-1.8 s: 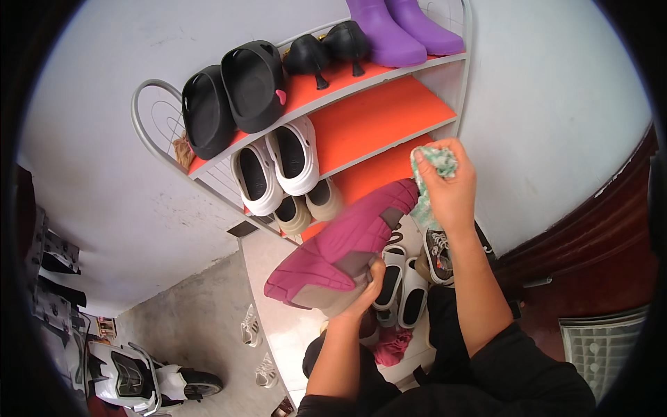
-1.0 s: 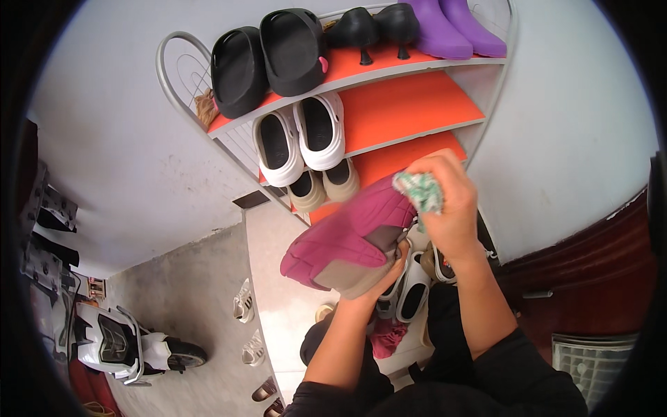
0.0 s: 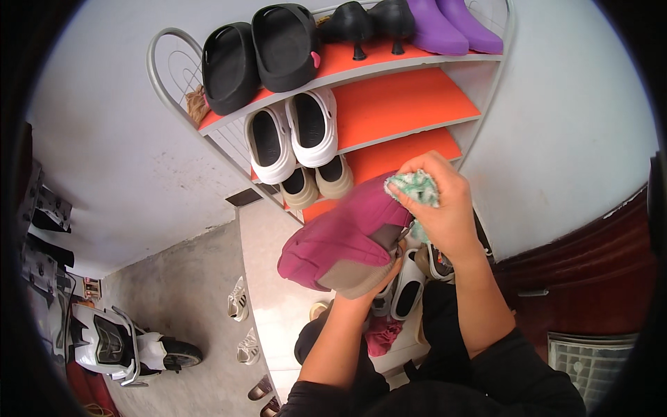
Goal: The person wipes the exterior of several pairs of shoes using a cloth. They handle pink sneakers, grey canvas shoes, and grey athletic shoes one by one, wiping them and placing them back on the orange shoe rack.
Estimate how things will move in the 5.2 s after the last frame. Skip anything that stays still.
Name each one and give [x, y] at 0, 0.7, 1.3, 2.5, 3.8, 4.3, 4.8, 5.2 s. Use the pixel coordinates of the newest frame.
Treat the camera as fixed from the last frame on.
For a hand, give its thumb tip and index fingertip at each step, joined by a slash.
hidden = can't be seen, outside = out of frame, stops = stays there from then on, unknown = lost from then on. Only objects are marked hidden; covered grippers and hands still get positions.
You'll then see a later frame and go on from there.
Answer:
green and white cloth: [415, 192] [386, 218] [389, 215] [414, 207] [441, 179] [423, 201] [411, 200] [391, 205]
pink and taupe sneaker: [346, 240] [345, 242] [361, 237] [380, 236] [404, 217] [392, 230] [380, 234] [365, 228]
left hand: [399, 243]/[392, 225] [406, 242]/[395, 213] [418, 231]/[404, 201] [413, 238]/[406, 204] [412, 252]/[421, 216] [399, 258]/[404, 227] [345, 216]/[367, 208] [336, 211]/[353, 202]
right hand: [396, 188]/[410, 175] [368, 218]/[377, 203] [366, 214]/[378, 202] [389, 194]/[406, 187] [431, 180]/[434, 166] [422, 208]/[418, 193] [394, 196]/[399, 181] [389, 207]/[382, 189]

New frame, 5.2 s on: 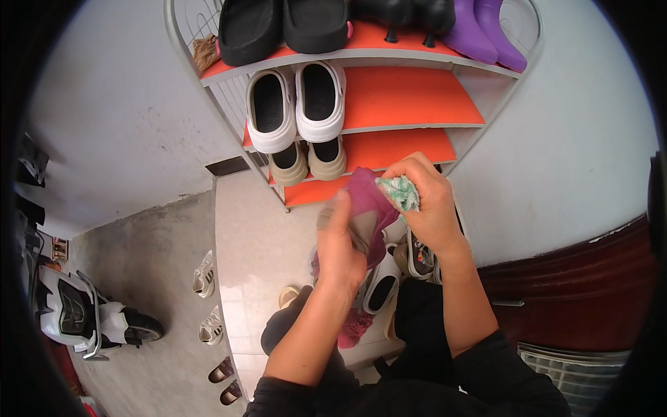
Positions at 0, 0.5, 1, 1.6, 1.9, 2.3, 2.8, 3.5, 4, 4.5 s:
green and white cloth: [399, 193] [402, 205] [393, 199] [424, 182] [422, 188] [410, 185] [416, 188] [437, 178] [490, 182] [531, 189]
pink and taupe sneaker: [365, 214] [350, 216] [361, 221] [372, 224] [366, 213] [347, 208] [344, 207] [349, 205] [386, 203] [422, 121]
left hand: [337, 191]/[354, 185] [311, 189]/[331, 180] [319, 191]/[341, 182] [338, 196]/[357, 191] [338, 192]/[354, 185] [364, 202]/[365, 194] [383, 205]/[381, 204] [402, 217]/[399, 208] [434, 263]/[431, 253] [422, 167]/[411, 151]
right hand: [395, 196]/[393, 175] [400, 207]/[395, 191] [387, 197]/[389, 181] [416, 152]/[425, 151] [403, 177]/[413, 168] [398, 177]/[413, 168] [400, 178]/[418, 170] [421, 156]/[435, 157] [490, 152]/[493, 158] [536, 160]/[534, 167]

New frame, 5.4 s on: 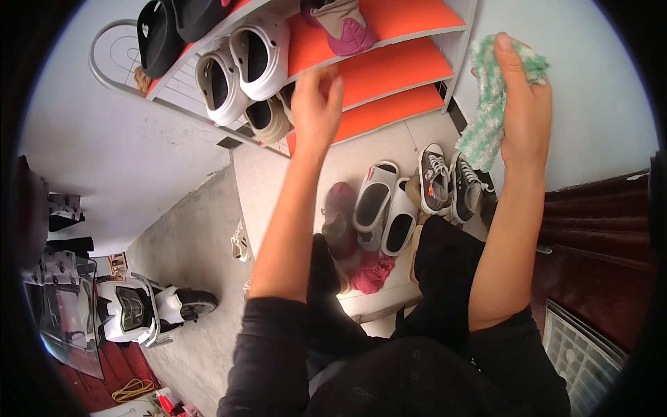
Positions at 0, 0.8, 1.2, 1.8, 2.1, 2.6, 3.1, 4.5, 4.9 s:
green and white cloth: [494, 96] [411, 96] [389, 109] [327, 117] [336, 118] [299, 155] [329, 138] [337, 122] [352, 111]
pink and taupe sneaker: [340, 219] [341, 209] [314, 180] [273, 137] [261, 142] [266, 139] [269, 144] [301, 145] [301, 142]
left hand: [339, 85]/[334, 77] [331, 209]/[338, 204] [296, 197]/[310, 181] [249, 159]/[262, 134] [240, 163]/[253, 136] [246, 163]/[260, 143] [248, 164]/[261, 141] [275, 161]/[293, 143] [271, 163]/[289, 142]
right hand: [502, 41]/[488, 45] [397, 53]/[401, 55] [375, 62]/[379, 70] [308, 81]/[318, 75] [311, 83]/[328, 78] [278, 158]/[288, 140] [302, 125]/[318, 115] [318, 111]/[329, 94] [325, 83]/[344, 74]

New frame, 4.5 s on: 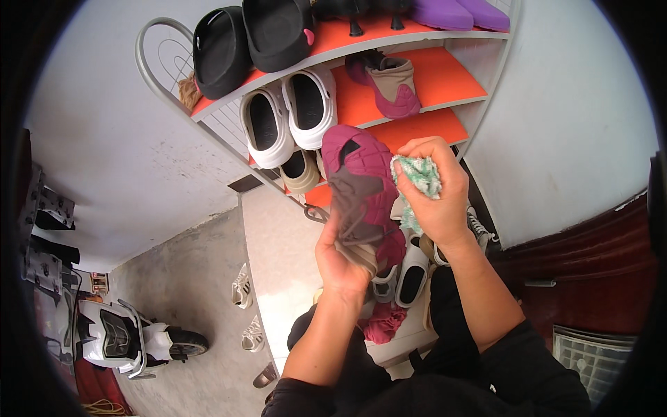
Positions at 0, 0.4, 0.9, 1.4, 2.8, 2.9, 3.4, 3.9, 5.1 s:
green and white cloth: [416, 182] [441, 176] [448, 172] [446, 172] [429, 167] [440, 164] [401, 190] [424, 192] [395, 197]
pink and taupe sneaker: [361, 198] [365, 195] [366, 190] [350, 193] [340, 231] [343, 228] [338, 243] [348, 233] [338, 239]
left hand: [334, 211]/[346, 195] [332, 213]/[349, 195] [334, 226]/[350, 194] [359, 228]/[352, 197] [397, 231]/[388, 219] [397, 230]/[390, 221] [392, 238]/[393, 229] [391, 238]/[391, 226] [389, 228]/[385, 208]
right hand: [397, 170]/[413, 157] [424, 149]/[435, 143] [429, 148]/[437, 142] [431, 143]/[439, 142] [410, 151]/[427, 148] [421, 144]/[436, 143] [390, 186]/[395, 173] [402, 170]/[410, 152] [407, 198]/[386, 177]

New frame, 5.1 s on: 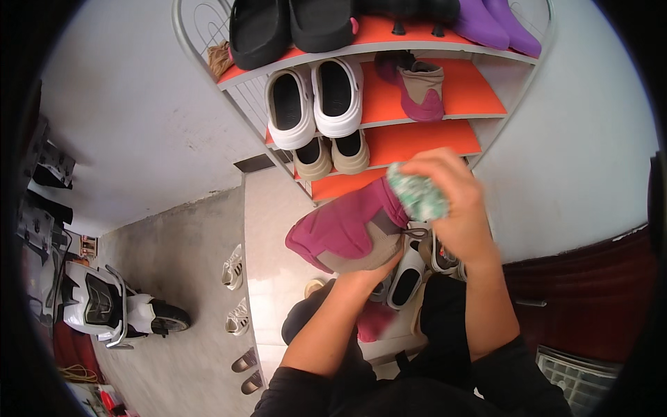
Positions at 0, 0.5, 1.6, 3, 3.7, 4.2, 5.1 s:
green and white cloth: [418, 194] [452, 183] [406, 196] [408, 209] [415, 212] [418, 187] [432, 173]
pink and taupe sneaker: [349, 229] [371, 196] [358, 178] [366, 193] [339, 203] [369, 201] [369, 199]
left hand: [400, 225]/[399, 206] [368, 187]/[385, 179] [296, 189]/[342, 167] [350, 192]/[349, 180] [299, 190]/[313, 176] [353, 186]/[367, 183] [337, 187]/[354, 179]
right hand: [428, 198]/[414, 173] [447, 182]/[444, 162] [415, 192]/[407, 175] [419, 208]/[407, 192] [404, 198]/[413, 183] [412, 177]/[423, 162] [418, 177]/[430, 157]

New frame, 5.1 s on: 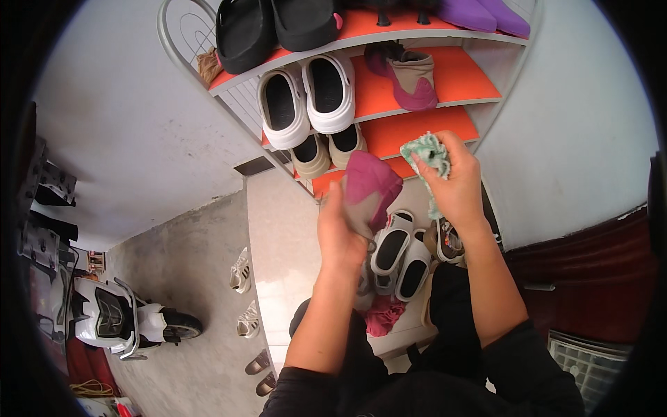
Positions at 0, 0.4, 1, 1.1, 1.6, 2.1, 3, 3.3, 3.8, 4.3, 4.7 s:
green and white cloth: [427, 162] [383, 194] [419, 193] [420, 186] [436, 178] [461, 152] [446, 86] [430, 82] [452, 125] [493, 152] [539, 162]
pink and taupe sneaker: [407, 77] [407, 77] [407, 77] [407, 77] [407, 77] [407, 77] [443, 78] [427, 79] stops
pink and taupe sneaker: [367, 193] [357, 198] [358, 197] [363, 198] [385, 201] [408, 180] [396, 97] [390, 94] [396, 84] stops
left hand: [333, 183]/[351, 173] [325, 189]/[346, 172] [322, 190]/[339, 167] [330, 188]/[348, 169] [357, 185]/[378, 174] [434, 217]/[425, 214] [414, 98]/[402, 96] [404, 84]/[396, 81] [393, 71]/[394, 60] [376, 230]/[380, 235] [413, 275]/[414, 278]
right hand: [414, 167]/[424, 146] [380, 202]/[386, 182] [411, 201]/[415, 179] [411, 192]/[422, 170] [430, 177]/[443, 162] [455, 132]/[466, 123] [458, 94]/[459, 76] [440, 87]/[439, 71] [456, 99]/[459, 96] [505, 133]/[498, 120] [555, 142]/[545, 127]

